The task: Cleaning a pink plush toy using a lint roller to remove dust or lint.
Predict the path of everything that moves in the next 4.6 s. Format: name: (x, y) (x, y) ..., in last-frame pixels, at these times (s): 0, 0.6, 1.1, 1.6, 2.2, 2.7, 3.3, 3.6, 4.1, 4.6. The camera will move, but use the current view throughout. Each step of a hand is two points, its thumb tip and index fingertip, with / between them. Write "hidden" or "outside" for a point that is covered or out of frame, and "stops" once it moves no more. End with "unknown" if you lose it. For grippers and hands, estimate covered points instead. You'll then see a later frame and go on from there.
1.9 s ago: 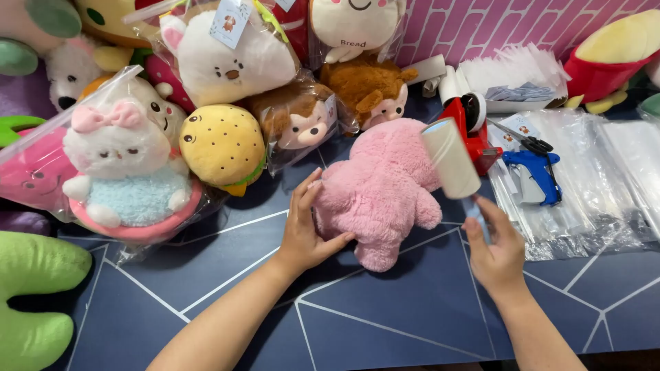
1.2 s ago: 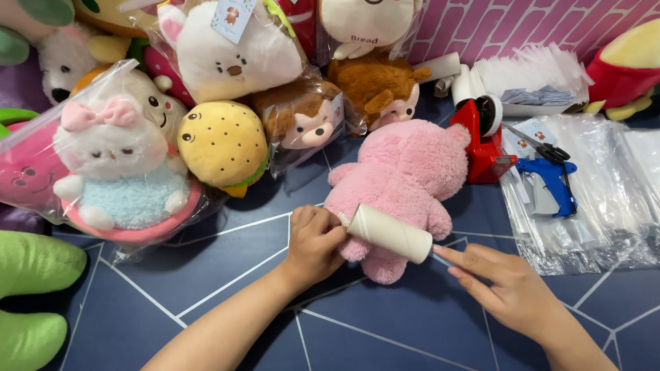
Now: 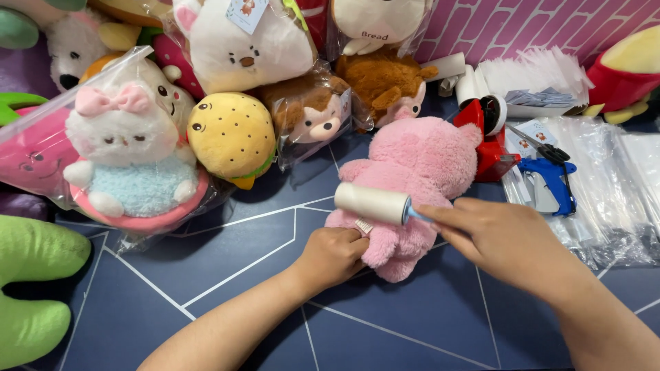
pink plush toy: (404, 192) (404, 195) (404, 194) (407, 195) (402, 191) (400, 192) (400, 191) (397, 190) (384, 188) (367, 177)
lint roller with blue handle: (374, 204) (377, 188) (379, 194) (426, 181) (417, 208) (467, 164) (426, 183) (475, 142) (464, 151) (447, 162)
left hand: (361, 248)/(354, 252) (370, 251)/(361, 254) (367, 251)/(358, 255) (369, 247)/(356, 249) (352, 227)/(340, 242) (352, 225)/(342, 243) (351, 222)/(339, 240) (351, 223)/(341, 240) (330, 206)/(332, 229) (341, 205)/(297, 165)
right hand: (438, 233)/(418, 211) (436, 229)/(415, 201) (442, 238)/(423, 212) (459, 235)/(453, 212) (443, 256)/(443, 243) (483, 211)/(483, 222) (454, 227)/(460, 232) (491, 188)/(492, 204) (476, 200)/(476, 214) (465, 208)/(468, 222)

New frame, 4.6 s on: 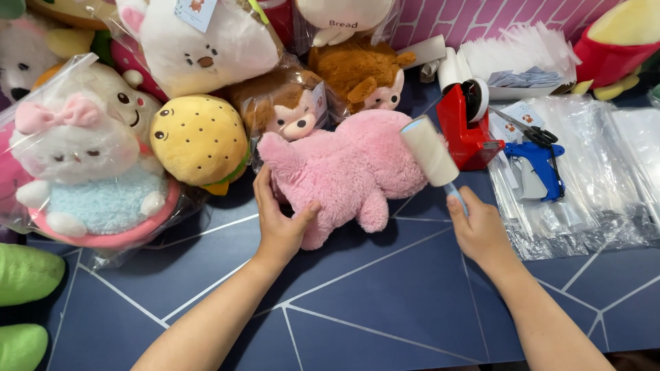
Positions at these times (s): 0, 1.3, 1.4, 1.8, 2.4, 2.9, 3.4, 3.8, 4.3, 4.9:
pink plush toy: (345, 173) (362, 184) (360, 184) (361, 184) (359, 183) (357, 186) (358, 189) (361, 195) (360, 192) (359, 189)
lint roller with blue handle: (430, 151) (450, 142) (420, 165) (439, 132) (418, 123) (401, 117) (401, 114) (397, 150) (382, 165) (379, 175)
left hand: (320, 204)/(273, 166) (360, 255)/(363, 235) (361, 254)/(363, 235) (364, 256)/(367, 235) (365, 257)/(369, 239) (360, 257)/(366, 242) (360, 256)/(367, 244) (363, 264)/(365, 250) (344, 254)/(339, 227) (340, 244)/(331, 220)
right hand: (450, 199)/(455, 212) (470, 187)/(467, 196) (451, 206)/(452, 207) (467, 174)/(469, 178) (449, 165)/(455, 164) (435, 154)/(445, 154) (434, 154)/(445, 153) (434, 194)/(442, 196) (419, 204)/(423, 204) (411, 211)/(416, 211)

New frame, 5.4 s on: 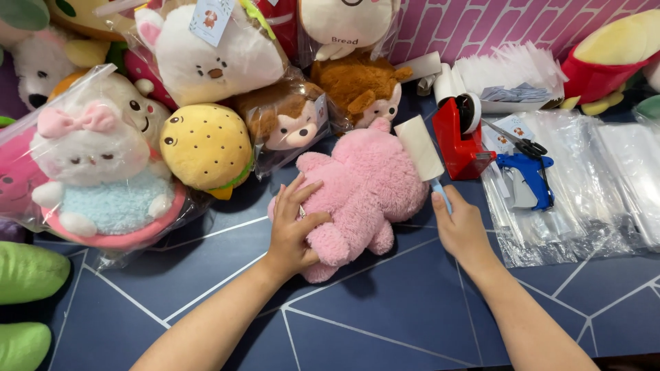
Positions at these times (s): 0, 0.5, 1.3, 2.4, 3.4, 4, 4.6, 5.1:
lint roller with blue handle: (420, 148) (427, 144) (427, 145) (366, 195) (407, 159) (425, 160) (413, 156) (413, 158)
left hand: (341, 243)/(328, 222) (342, 234)/(332, 215) (340, 229)/(329, 211) (306, 205)/(296, 195) (321, 216)/(312, 214) (317, 221)/(308, 223) (322, 222)/(313, 223) (324, 228)/(316, 229)
right hand: (438, 191)/(438, 207) (444, 185)/(446, 202) (443, 184)/(446, 203) (397, 232)/(407, 236) (424, 204)/(436, 222) (436, 196)/(446, 218) (435, 197)/(446, 219) (438, 201)/(451, 220)

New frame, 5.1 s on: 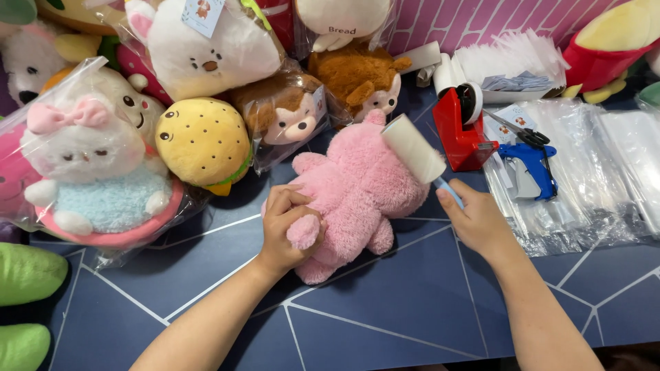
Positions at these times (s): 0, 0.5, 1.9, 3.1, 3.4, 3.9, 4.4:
lint roller with blue handle: (414, 149) (425, 143) (427, 146) (405, 155) (408, 155) (423, 143) (369, 186)
left hand: (325, 221)/(317, 223) (331, 226)/(323, 226) (330, 221)/(322, 222) (328, 214)/(310, 210) (314, 208)/(298, 207) (319, 208)/(303, 205) (316, 205)/(301, 201)
right hand: (440, 192)/(454, 211) (446, 178)/(455, 204) (445, 183)/(455, 207) (428, 196)/(438, 213) (425, 200)/(436, 219) (440, 188)/(447, 209) (404, 222)/(416, 229)

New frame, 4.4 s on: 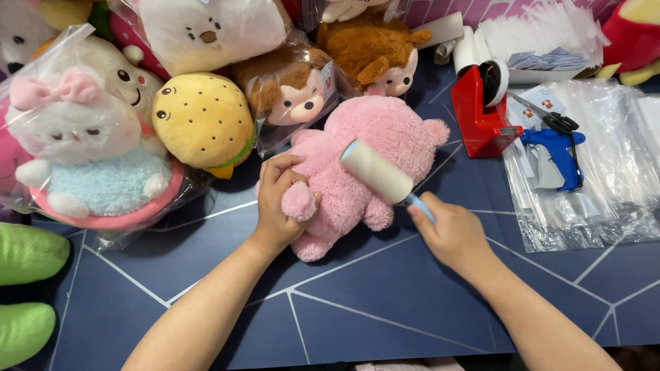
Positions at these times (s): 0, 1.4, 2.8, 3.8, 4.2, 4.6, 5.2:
lint roller with blue handle: (377, 172) (396, 162) (433, 126) (389, 159) (440, 123) (367, 181) (374, 175)
left hand: (321, 192)/(305, 187) (310, 185)/(299, 153) (304, 182)/(308, 153) (309, 183)/(307, 152) (312, 185)/(309, 153) (307, 183)/(306, 153) (310, 185)/(304, 148)
right hand: (413, 211)/(426, 218) (426, 206)/(432, 212) (459, 177)/(463, 165) (420, 205)/(421, 191) (464, 168)/(463, 161) (404, 220)/(404, 204) (409, 216)/(412, 208)

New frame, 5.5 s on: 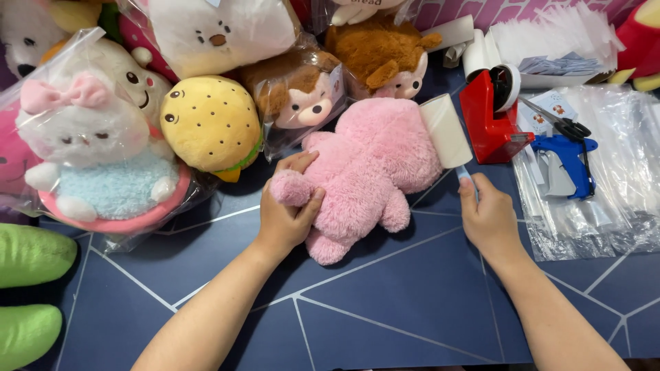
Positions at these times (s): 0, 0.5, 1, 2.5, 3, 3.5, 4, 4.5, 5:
lint roller with blue handle: (447, 132) (417, 149) (363, 210) (364, 200) (406, 157) (356, 205) (403, 157) (355, 207) (406, 157)
left hand: (322, 193)/(316, 155) (321, 190)/(315, 153) (305, 176)/(304, 154) (291, 180)/(309, 155) (295, 181)/(310, 156) (294, 179)/(308, 154) (310, 192)/(312, 155) (299, 175)/(298, 144) (307, 178)/(308, 160)
right hand: (464, 179)/(463, 194) (446, 196)/(450, 203) (404, 240)/(410, 239) (406, 240)/(402, 223) (439, 207)/(443, 192) (403, 241)/(400, 225) (434, 210)/(437, 191) (401, 242)/(396, 223) (433, 205)/(434, 189)

